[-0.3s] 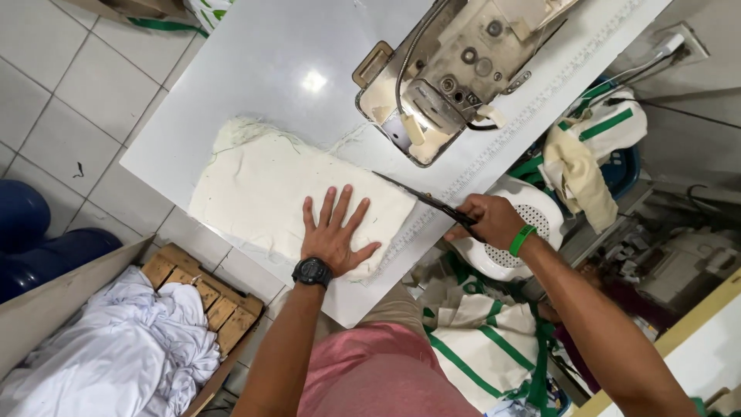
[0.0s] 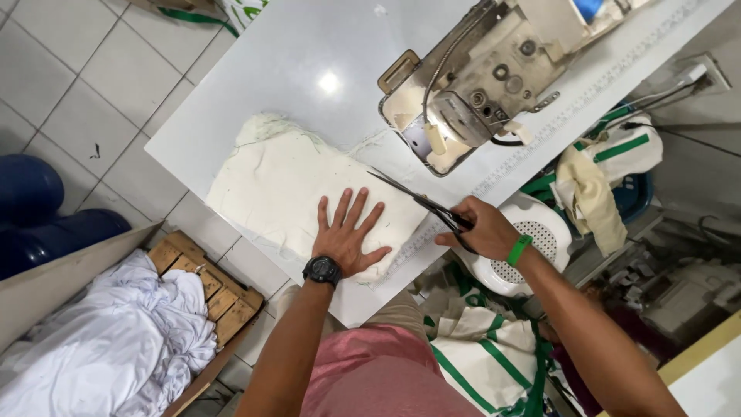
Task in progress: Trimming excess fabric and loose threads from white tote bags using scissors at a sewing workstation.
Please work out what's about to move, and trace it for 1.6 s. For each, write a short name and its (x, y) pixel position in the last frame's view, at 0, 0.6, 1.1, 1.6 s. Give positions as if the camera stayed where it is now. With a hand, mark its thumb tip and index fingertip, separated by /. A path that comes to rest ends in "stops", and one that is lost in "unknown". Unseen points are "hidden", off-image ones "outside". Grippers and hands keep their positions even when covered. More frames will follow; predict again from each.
black scissors: (425, 203) (388, 176) (382, 154) (494, 357)
left hand: (390, 251)/(385, 205) (390, 250)/(383, 204) (390, 253)/(384, 207) (420, 162)/(387, 108)
right hand: (440, 244)/(453, 218) (403, 217)/(419, 197) (391, 208)/(401, 176) (469, 389)/(499, 382)

